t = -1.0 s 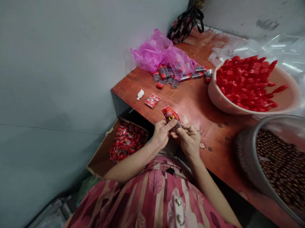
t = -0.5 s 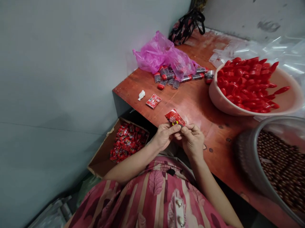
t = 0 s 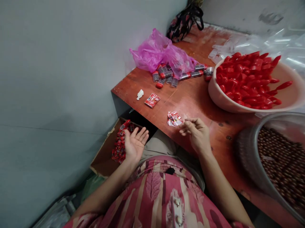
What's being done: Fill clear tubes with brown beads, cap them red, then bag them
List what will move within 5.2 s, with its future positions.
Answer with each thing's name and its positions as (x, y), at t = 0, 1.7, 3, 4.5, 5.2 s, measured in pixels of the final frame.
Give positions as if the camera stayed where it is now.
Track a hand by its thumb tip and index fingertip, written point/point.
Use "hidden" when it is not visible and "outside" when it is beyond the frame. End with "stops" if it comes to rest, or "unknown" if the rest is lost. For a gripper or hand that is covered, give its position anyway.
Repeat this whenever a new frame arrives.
pink plastic bag: (160, 55) (160, 55) (147, 52) (149, 56) (149, 56)
red printed wrapper sleeve: (172, 117) (166, 110) (163, 107) (161, 108) (175, 110)
bunch of red-capped bead tubes: (175, 75) (175, 75) (169, 78) (175, 87) (175, 87)
left hand: (127, 128)/(141, 126) (166, 109)/(165, 116) (163, 106)/(162, 113) (161, 106)/(160, 109) (174, 107)/(174, 110)
right hand: (185, 121)/(186, 122) (197, 56)/(194, 61) (170, 50)/(170, 55) (214, 112)/(212, 110) (210, 126)/(212, 122)

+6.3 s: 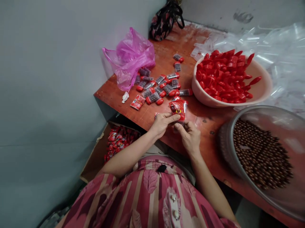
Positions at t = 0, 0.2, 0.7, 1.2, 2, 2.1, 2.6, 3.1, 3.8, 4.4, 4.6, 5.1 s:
red printed wrapper sleeve: (177, 110) (178, 111) (171, 110) (163, 108) hidden hidden hidden hidden hidden hidden hidden hidden
red-capped bead tube: (181, 122) (178, 124) (175, 119) (168, 119) hidden hidden hidden hidden hidden hidden hidden hidden
red printed wrapper sleeve: (158, 115) (158, 115) (158, 115) (158, 115) (158, 115) (159, 119) (162, 116) (160, 124) (161, 117) (164, 119) (161, 117) (163, 116)
red-capped bead tube: (178, 107) (178, 107) (178, 107) (178, 107) (178, 107) (178, 107) (178, 107) (179, 107) (182, 117) (178, 111) (182, 114) (174, 126)
left hand: (181, 115)/(181, 118) (181, 117)/(179, 121) (176, 117)/(174, 121) (170, 115)/(169, 118) (153, 131)/(152, 124) (160, 125)/(159, 118) (161, 121)/(163, 115) (162, 123)/(161, 127) (163, 117)/(161, 121) (165, 121)/(165, 124) (164, 117)/(163, 120) (163, 114)/(163, 118)
right hand: (176, 124)/(178, 124) (178, 124)/(177, 126) (170, 125)/(179, 121) (173, 128)/(177, 123) (175, 119)/(177, 121) (172, 121)/(174, 123) (163, 117)/(167, 112) (173, 108)/(175, 109) (171, 120)/(171, 118) (166, 117)/(173, 113) (175, 115)/(176, 115) (171, 130)/(171, 131)

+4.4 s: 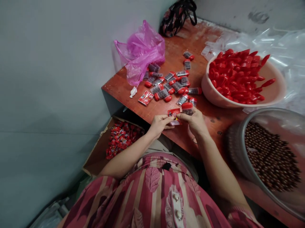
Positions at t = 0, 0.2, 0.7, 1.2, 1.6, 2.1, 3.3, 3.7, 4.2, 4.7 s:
red printed wrapper sleeve: (174, 115) (171, 113) (173, 112) (179, 112) (182, 110) (182, 107) (182, 110) stops
red-capped bead tube: (187, 109) (190, 112) (182, 123) (182, 122) (182, 120) (180, 119) (182, 119) stops
left hand: (176, 117)/(175, 120) (174, 113)/(172, 117) (173, 111)/(173, 114) (183, 114)/(180, 118) (189, 117)/(184, 123) (186, 115)/(183, 120) (187, 119)/(182, 125) (181, 115)/(181, 121) (179, 118)/(180, 118) (177, 117)/(177, 121)
right hand: (177, 114)/(183, 110) (186, 111)/(186, 112) (180, 127)/(180, 128) (181, 126)/(180, 128) (182, 125)/(180, 129) (184, 125)/(180, 124) (184, 126)/(186, 126) (185, 125)/(187, 125) (187, 125)/(188, 126) (185, 126)/(187, 125)

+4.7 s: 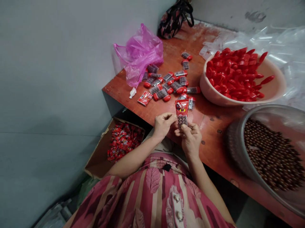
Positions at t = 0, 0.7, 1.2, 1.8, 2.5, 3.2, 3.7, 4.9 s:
red printed wrapper sleeve: (182, 108) (181, 109) (181, 110) (172, 109) (132, 116) hidden hidden hidden
red-capped bead tube: (182, 117) (182, 118) (181, 118) (175, 119) (137, 122) hidden hidden hidden
left hand: (175, 116)/(176, 120) (175, 115)/(176, 118) (174, 116)/(176, 120) (175, 114)/(173, 120) (131, 125)/(145, 122) (192, 128)/(193, 127) (190, 126)/(188, 126) (193, 129)/(194, 130)
right hand: (183, 125)/(186, 124) (183, 125)/(186, 124) (181, 126)/(185, 125) (177, 126)/(180, 124) (177, 128)/(180, 124) (292, 169)/(285, 168) (285, 109)/outside unknown

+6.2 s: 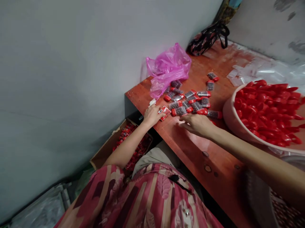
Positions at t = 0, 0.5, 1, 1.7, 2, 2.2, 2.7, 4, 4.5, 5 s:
red printed wrapper sleeve: (164, 112) (165, 116) (164, 117) (162, 128) (160, 126) (166, 129) (176, 131) (173, 129) (173, 124) (171, 125)
left hand: (165, 114)/(162, 110) (163, 119)/(163, 115) (165, 121)/(162, 117) (161, 130)/(158, 133) (151, 127)/(158, 123) (157, 130)/(164, 126) (173, 135)/(175, 130) (172, 129)/(174, 126) (173, 128)/(175, 126) (170, 116)/(171, 124)
right hand: (181, 124)/(180, 122) (166, 120)/(168, 121) (169, 119)/(168, 121) (183, 112)/(181, 115) (173, 145)/(173, 147) (176, 161)/(177, 163) (183, 137)/(182, 129) (178, 129)/(180, 119) (178, 126)/(176, 127) (173, 126)/(173, 129)

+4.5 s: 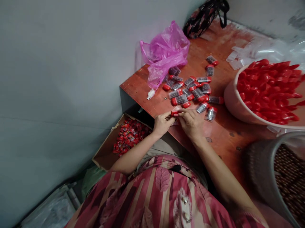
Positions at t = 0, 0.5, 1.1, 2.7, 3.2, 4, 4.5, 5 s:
red printed wrapper sleeve: (175, 114) (173, 114) (189, 118) (196, 132) (196, 130) (195, 128) (200, 130) (202, 128)
red printed wrapper sleeve: hidden (170, 119) (140, 85) (147, 88) stops
left hand: (175, 118)/(177, 116) (172, 106)/(173, 114) (139, 79)/(138, 80) (192, 111)/(194, 124) (195, 111)/(197, 122) (189, 107)/(187, 120) (194, 118)/(189, 122) (199, 129)/(199, 119)
right hand: (180, 115)/(178, 117) (175, 115)/(175, 119) (194, 118)/(200, 123) (198, 119)/(192, 124) (195, 121)/(189, 125) (219, 121)/(204, 122) (200, 128)/(201, 127) (211, 129)/(208, 124)

